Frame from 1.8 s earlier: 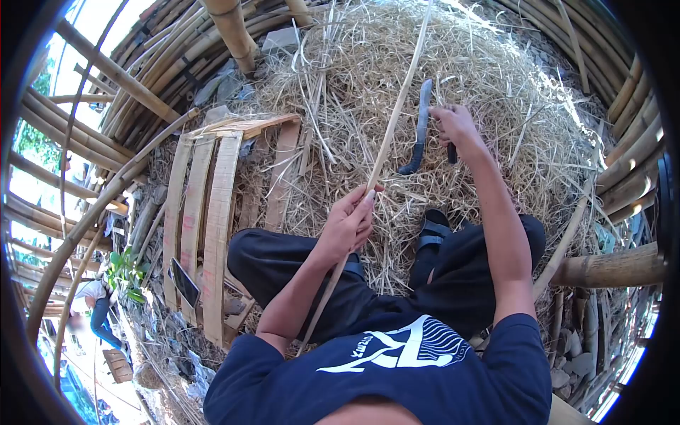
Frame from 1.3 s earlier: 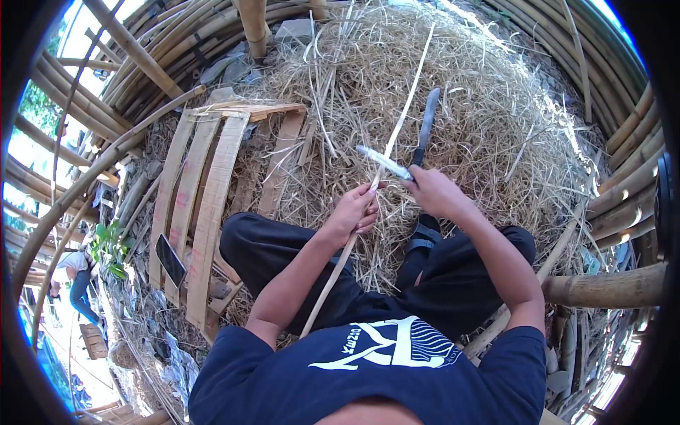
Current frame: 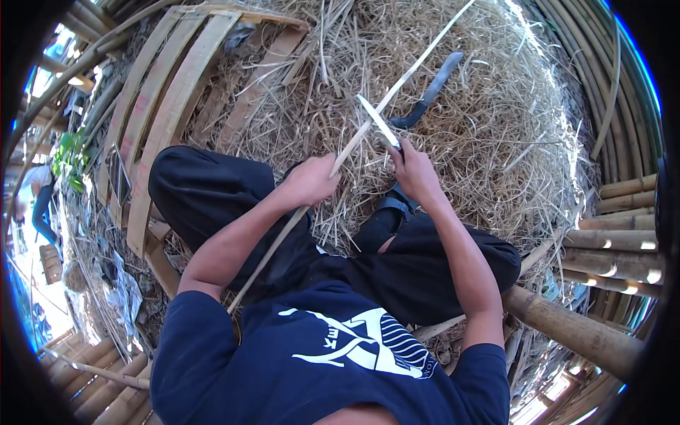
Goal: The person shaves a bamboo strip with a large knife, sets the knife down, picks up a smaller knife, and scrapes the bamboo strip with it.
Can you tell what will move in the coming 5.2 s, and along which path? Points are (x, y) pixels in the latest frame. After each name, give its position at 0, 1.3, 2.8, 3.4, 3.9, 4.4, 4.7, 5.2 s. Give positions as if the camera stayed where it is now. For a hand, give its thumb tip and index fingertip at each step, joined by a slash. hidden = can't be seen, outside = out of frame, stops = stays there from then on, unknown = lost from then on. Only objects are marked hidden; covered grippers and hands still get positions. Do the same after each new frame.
long thin bamboo strip: (348, 148) (346, 145) (347, 134) (340, 139) (344, 129) (338, 138) (347, 133) (341, 136)
small knife with black handle: (385, 130) (438, 116) (368, 133) (476, 115) (359, 139) (487, 120) (382, 116) (457, 116)
left hand: (339, 177)/(327, 177) (341, 154)/(339, 168) (336, 151)/(347, 141) (324, 158)/(335, 148) (332, 153)/(339, 155) (322, 166)/(329, 164) (332, 161)/(334, 154) (319, 165)/(321, 150)
right hand: (391, 148)/(399, 149) (435, 116)/(433, 127) (383, 146)/(389, 154) (470, 121)/(469, 135) (372, 150)/(384, 159) (477, 124)/(477, 133) (396, 127)/(400, 137) (457, 123)/(457, 133)

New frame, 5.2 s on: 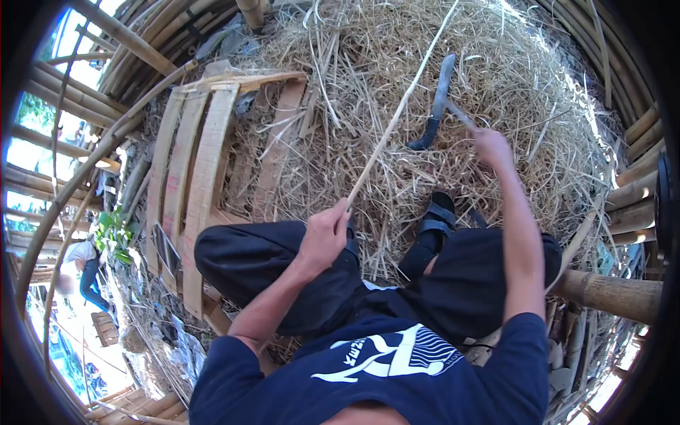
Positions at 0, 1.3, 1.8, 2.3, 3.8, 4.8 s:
long thin bamboo strip: (361, 178) (379, 174) (379, 172) (392, 177) (390, 165) (377, 162)
small knife with black handle: (466, 121) (400, 141) (390, 151) (421, 143) (412, 127) (385, 178)
left hand: (348, 210)/(347, 196) (367, 200)/(372, 198) (373, 198)/(380, 193) (381, 212)/(383, 222) (374, 204)/(379, 203) (363, 189)/(371, 193)
right hand: (469, 129)/(472, 138) (413, 150)/(424, 160) (376, 173)/(381, 183) (400, 150)/(407, 161) (405, 143)/(411, 155) (396, 189)/(408, 196)

